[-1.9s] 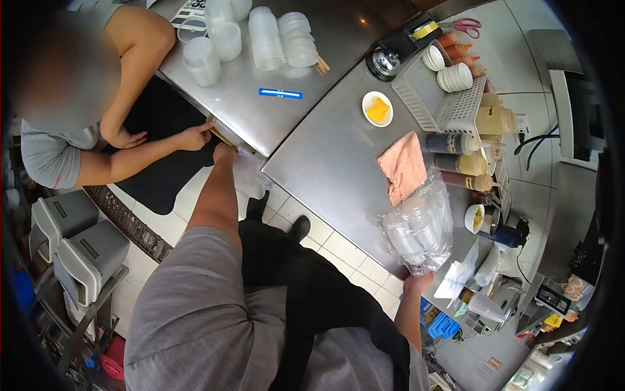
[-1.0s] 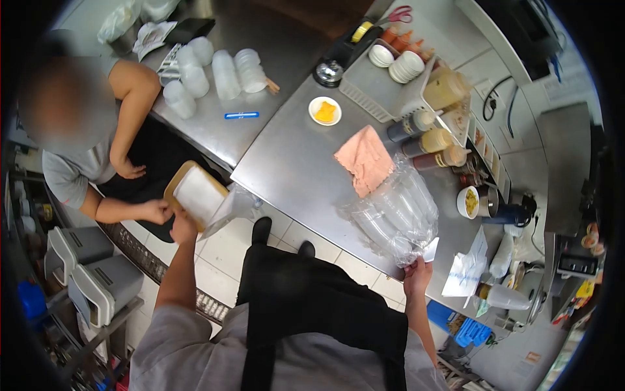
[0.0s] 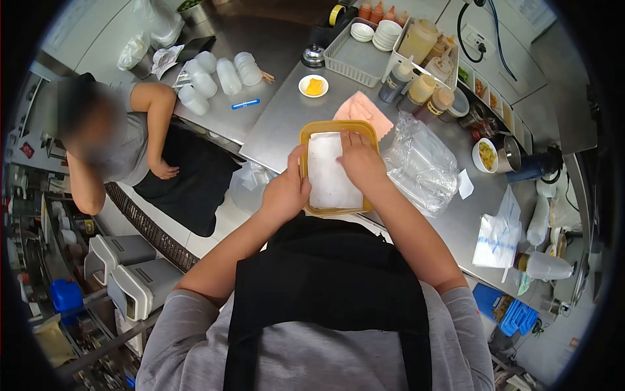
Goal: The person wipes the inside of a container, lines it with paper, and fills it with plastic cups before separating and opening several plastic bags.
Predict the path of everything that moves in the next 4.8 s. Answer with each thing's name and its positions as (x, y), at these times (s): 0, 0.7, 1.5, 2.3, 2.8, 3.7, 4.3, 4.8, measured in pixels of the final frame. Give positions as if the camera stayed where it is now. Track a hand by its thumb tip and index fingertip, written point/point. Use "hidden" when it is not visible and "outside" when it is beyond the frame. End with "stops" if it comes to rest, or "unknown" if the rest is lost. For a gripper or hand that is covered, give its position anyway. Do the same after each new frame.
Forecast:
yellow plastic container: (338, 168) (324, 171) (353, 367) outside outside (262, 382) (261, 377) (230, 265)
white paper towel sheet: (333, 172) (320, 180) (312, 337) outside outside outside (267, 357) (354, 357)
left hand: (306, 181)/(301, 149) (295, 186)/(301, 154) (319, 332)/(343, 314) outside (196, 390)/(171, 371) (210, 361)/(207, 314) (229, 355)/(220, 327) (208, 251)/(201, 215)
right hand: (339, 153)/(346, 127) (340, 169)/(347, 153) (323, 318)/(328, 309) (316, 390)/outside (222, 371)/(200, 373) (259, 362)/(247, 361) (287, 328)/(287, 321) (361, 345)/(363, 335)

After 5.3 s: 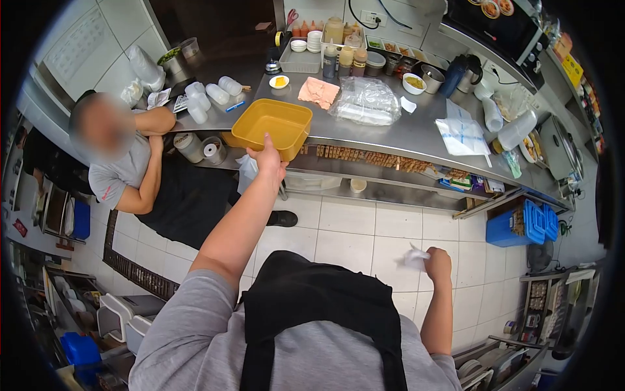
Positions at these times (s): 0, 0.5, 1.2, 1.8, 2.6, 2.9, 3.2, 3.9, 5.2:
yellow plastic container: (272, 129) (298, 112) stops
white paper towel sheet: (413, 259) (400, 132) (292, 99) (300, 111) (284, 103) stops
white paper towel sheet: hidden (405, 135) (322, 95) (360, 103) (333, 76) (301, 79) (295, 99) (298, 114) (294, 114)
left hand: (267, 131)/(249, 144) (300, 135)/(304, 147) (286, 90)/(294, 92) (293, 100)/(293, 95) (305, 85)/(304, 75) (290, 69)/(293, 70) (281, 91)/(283, 76) (280, 105)/(282, 105) (300, 118)/(301, 103)
right hand: (423, 249)/(422, 250) (391, 140)/(388, 139) (333, 87)/(334, 86) (367, 96)/(370, 96) (338, 68)/(332, 72) (320, 72)/(314, 74) (308, 101)/(312, 89) (304, 120)/(306, 119) (314, 112)/(316, 111)

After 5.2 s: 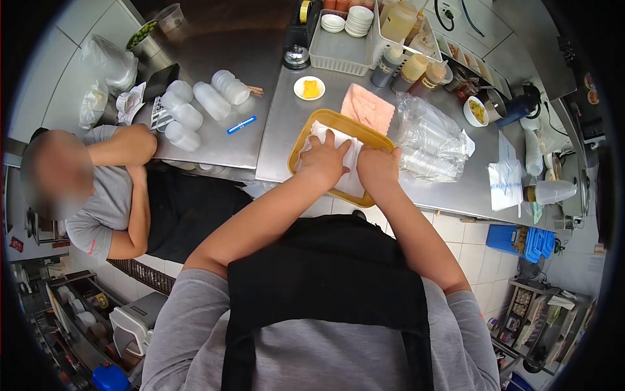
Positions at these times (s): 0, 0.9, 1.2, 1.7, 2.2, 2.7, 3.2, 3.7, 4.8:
clear plastic bag: (433, 140) (433, 140) (433, 140) (433, 140) (433, 140) (433, 140) (433, 140) (442, 140) (452, 138)
stack of small clear lidded cups: hidden hidden hidden hidden hidden hidden hidden (446, 119) (459, 119)
left hand: (347, 169)/(347, 140) (343, 173)/(349, 145) (353, 165)/(354, 151) outside (495, 340)/(546, 345) (550, 341)/(570, 289) (569, 298)/(578, 267) (430, 123)/(431, 120) (449, 128)/(438, 93)
right hand: (367, 160)/(367, 154) (357, 159)/(357, 148) (353, 169)/(357, 153) (354, 169)/(361, 145) (360, 166)/(358, 143) (434, 153)/(433, 136) (464, 157)/(466, 144) (468, 154)/(471, 142) (474, 162)/(474, 156)

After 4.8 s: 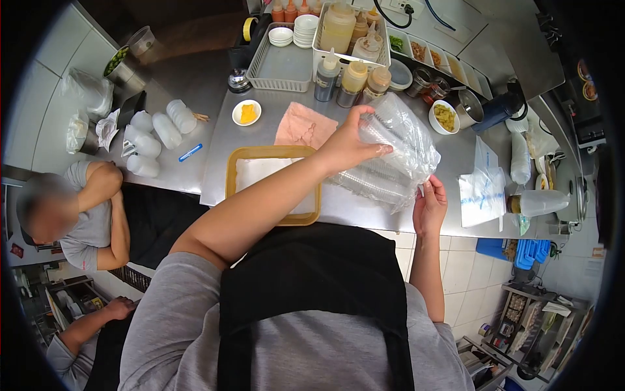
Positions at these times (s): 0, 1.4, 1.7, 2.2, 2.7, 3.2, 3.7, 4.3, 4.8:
clear plastic bag: (391, 156) (388, 168) (361, 169) (361, 169) (361, 169) (361, 169) (361, 169) (396, 162) (400, 164)
stack of small clear lidded cups: (400, 134) (352, 138) (343, 131) (298, 184) (301, 178) (302, 192) stops
stack of small clear lidded cups: (371, 183) (371, 183) (371, 183) (371, 183) (371, 183) (371, 183) (371, 183) (371, 183) (370, 169)
left hand: (383, 147)/(372, 106) (331, 131)/(326, 123) (293, 134)/(303, 118) (274, 206)/(281, 191) (285, 199)/(294, 182) (282, 210)/(287, 198) (294, 225)/(289, 192) (366, 163)/(367, 159) (349, 182)/(371, 164)
right hand: (427, 180)/(428, 173) (424, 182)/(440, 167) (378, 163)/(411, 126) (312, 209)/(295, 165) (310, 199)/(297, 162) (291, 225)/(295, 180) (291, 221)/(296, 182) (365, 184)/(366, 171) (366, 189)/(382, 169)

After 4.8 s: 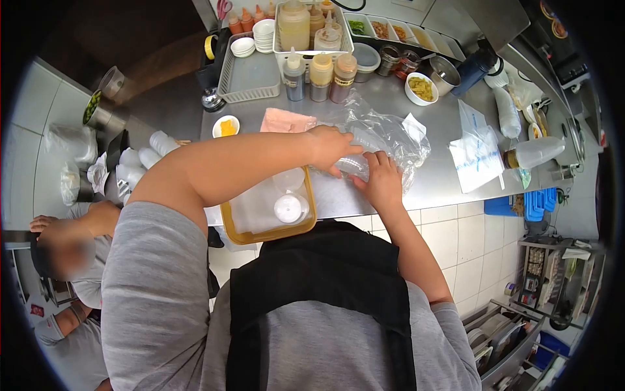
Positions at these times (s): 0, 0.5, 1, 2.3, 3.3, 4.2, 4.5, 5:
clear plastic bag: (384, 145) (377, 139) (381, 134) (301, 168) (338, 139) (343, 128) stops
stack of small clear lidded cups: (356, 156) (345, 144) (341, 136) (247, 183) (268, 198) stops
short stack of clear lidded cups: hidden hidden hidden hidden (347, 166) (335, 136) (330, 135) (324, 114)
left hand: (338, 174)/(356, 151) (321, 151)/(331, 126) (324, 137)/(329, 116) (244, 210)/(251, 198) (228, 201)/(237, 190) (320, 146)/(327, 134) (309, 143)/(325, 130) (306, 144)/(322, 130)
right hand: (356, 177)/(368, 154) (364, 174)/(375, 150) (354, 166)/(362, 143) (236, 212)/(227, 197) (335, 169)/(334, 159) (344, 169)/(350, 160) (335, 170)/(334, 161) (333, 172)/(333, 154)

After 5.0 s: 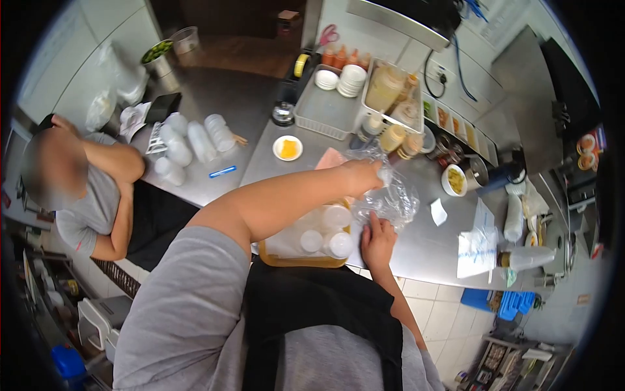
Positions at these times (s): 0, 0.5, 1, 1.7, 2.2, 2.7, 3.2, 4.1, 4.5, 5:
short stack of clear lidded cups: (383, 177) (294, 174) (287, 217) (279, 217) (279, 217) hidden hidden hidden hidden hidden
stack of larger translucent lidded cups: (174, 163) (174, 163) (174, 163) (174, 163) (180, 175) (232, 202) (275, 210) (277, 217) (271, 218) (272, 215)
left hand: (358, 196)/(375, 189) (273, 179)/(296, 159) (280, 223)/(277, 208) (185, 172)/(153, 162) (189, 184)/(170, 176) (247, 224)/(219, 184) (281, 235)/(270, 203) (267, 218)/(276, 209) (265, 209)/(271, 211) (271, 203)/(265, 209)
right hand: (367, 227)/(373, 212) (383, 228)/(389, 213) (312, 254)/(309, 225) (315, 250)/(311, 232) (295, 247)/(291, 222) (233, 247)/(209, 201) (272, 234)/(261, 206) (273, 246)/(268, 225) (275, 245)/(266, 226) (278, 225)/(279, 203)

